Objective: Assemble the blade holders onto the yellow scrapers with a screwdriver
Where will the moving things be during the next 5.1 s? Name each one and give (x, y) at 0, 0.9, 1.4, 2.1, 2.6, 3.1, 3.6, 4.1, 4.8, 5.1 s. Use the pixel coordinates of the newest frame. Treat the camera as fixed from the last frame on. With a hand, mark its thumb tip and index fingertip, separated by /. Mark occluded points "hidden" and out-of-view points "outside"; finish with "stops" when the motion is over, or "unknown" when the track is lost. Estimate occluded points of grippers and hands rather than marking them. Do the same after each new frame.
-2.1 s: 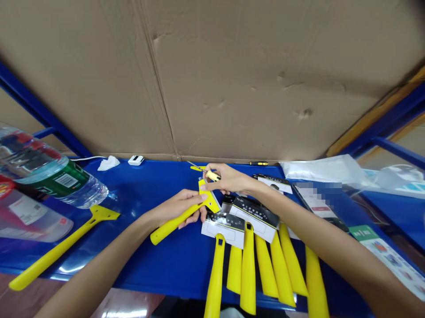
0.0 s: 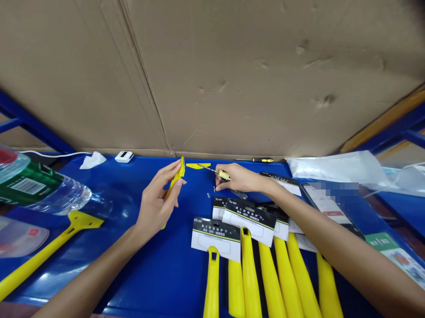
yellow scraper with blade holder: (175, 182) (172, 198) (176, 203) (178, 208) (178, 210) (173, 204) stops
black and yellow screwdriver: (222, 175) (242, 146) (225, 164) (217, 178) (222, 173) (244, 142) (255, 163) (242, 171) (231, 173) (224, 176)
left hand: (184, 183)/(183, 167) (184, 177)/(182, 170) (190, 181)/(188, 174) (192, 187)/(193, 179) (193, 188)/(196, 184) (186, 181)/(186, 173) (186, 180)/(184, 174) (189, 181)/(187, 174) stops
right hand: (215, 191)/(218, 182) (218, 162)/(232, 154) (211, 176)/(213, 176) (205, 188)/(212, 187) (206, 191)/(215, 185) (239, 152)/(240, 159) (251, 174)/(242, 166) (240, 181)/(230, 177) (226, 181)/(219, 171) (228, 184)/(208, 166)

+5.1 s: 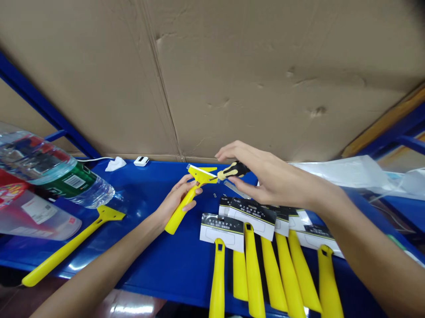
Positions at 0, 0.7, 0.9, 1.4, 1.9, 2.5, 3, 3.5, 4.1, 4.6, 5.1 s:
black and yellow screwdriver: (228, 172) (226, 168) (223, 171) (210, 173) (226, 163) (222, 164) (225, 163) (222, 164) stops
right hand: (232, 179)/(216, 165) (224, 176)/(215, 161) (221, 177)/(207, 166) (207, 176)/(199, 176) (212, 169)/(213, 164) (218, 172)/(205, 156) (214, 170)/(210, 155) (217, 173)/(207, 151) (216, 172)/(214, 167) (217, 174)/(213, 171) (216, 173)/(216, 167)

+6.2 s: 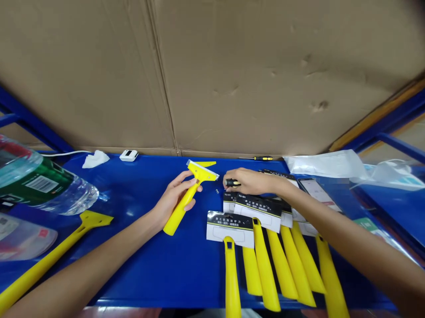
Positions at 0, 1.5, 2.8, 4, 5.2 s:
yellow scraper with blade holder: (187, 199) (184, 196) (177, 190) (173, 187) (174, 187)
black and yellow screwdriver: (231, 183) (237, 166) (211, 167) (210, 171) (220, 171)
left hand: (200, 180)/(199, 173) (196, 177)/(194, 171) (183, 173)/(183, 167) stops
right hand: (225, 191)/(226, 191) (229, 175)/(228, 172) (205, 173)/(205, 173) (215, 175)/(203, 178) (220, 176)/(213, 177)

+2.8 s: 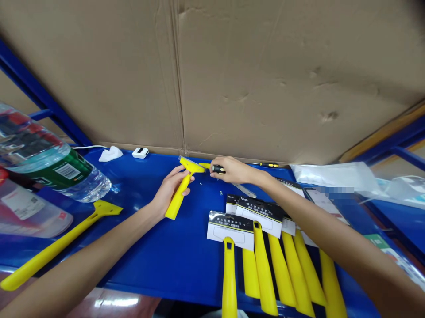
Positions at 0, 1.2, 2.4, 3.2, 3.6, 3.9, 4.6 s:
black and yellow screwdriver: (217, 169) (216, 173) (225, 173) (248, 220) (254, 242) (262, 246) (286, 230)
yellow scraper with card sleeve: (229, 261) (229, 261) (229, 261) (228, 265) (217, 271) (220, 267) (220, 267)
yellow scraper with card sleeve: (249, 257) (249, 257) (249, 257) (249, 257) (257, 264) (272, 268) (285, 261)
yellow scraper with card sleeve: (260, 247) (260, 247) (260, 247) (260, 247) (272, 267) (293, 274) (292, 259)
yellow scraper with card sleeve: (277, 254) (277, 254) (277, 254) (277, 254) (287, 275) (310, 283) (308, 272)
yellow scraper with card sleeve: (292, 253) (292, 253) (292, 253) (292, 253) (303, 279) (327, 289) (321, 273)
yellow scraper with card sleeve: (303, 250) (303, 250) (303, 250) (303, 250) (317, 281) (342, 292) (336, 279)
right hand: (210, 174)/(211, 174) (220, 177)/(209, 179) (225, 178)/(218, 179) (250, 223)/(223, 216) (263, 234)/(230, 232) (270, 236)/(259, 240) (298, 222)/(280, 227)

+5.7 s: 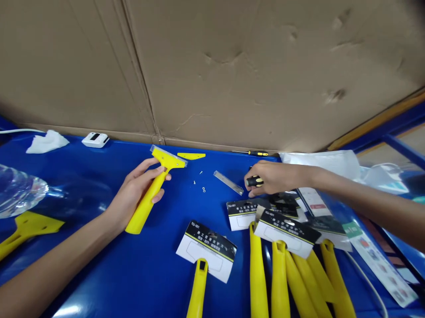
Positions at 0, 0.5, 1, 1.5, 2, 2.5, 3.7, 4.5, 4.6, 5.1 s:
yellow scraper with blade holder: (153, 190) (154, 189) (153, 189) (157, 206) (158, 214) (159, 216) (155, 207) (155, 210) (156, 210) (164, 213)
black and yellow screwdriver: (255, 181) (253, 186) (247, 171) (238, 147) (217, 172) (195, 174) hidden (160, 148) (161, 149) (218, 183)
left hand: (168, 169)/(164, 161) (169, 169)/(164, 163) (168, 169)/(165, 163) (176, 180)/(177, 170) (178, 191)/(181, 176) (178, 194)/(184, 181) (172, 182)/(174, 173) (173, 185)/(176, 176) (174, 186)/(177, 176) (185, 186)/(185, 175)

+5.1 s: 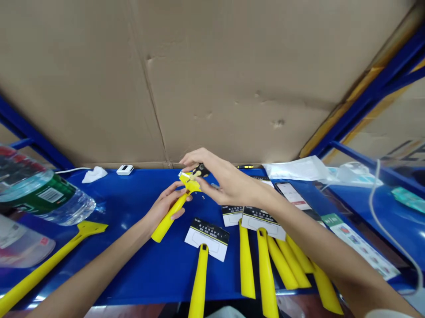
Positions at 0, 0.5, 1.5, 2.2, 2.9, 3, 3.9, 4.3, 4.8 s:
yellow scraper with blade holder: (176, 208) (198, 204) (194, 203) stops
black and yellow screwdriver: (197, 171) (220, 166) (218, 164) (216, 169) (217, 167) stops
left hand: (189, 188)/(189, 184) (212, 185)/(205, 181) (206, 186)/(200, 184) stops
right hand: (197, 179)/(182, 170) (221, 171)/(207, 166) (216, 171)/(208, 164) (211, 174)/(206, 165) (212, 173)/(207, 163) (212, 174)/(207, 160) (212, 173)/(204, 164) stops

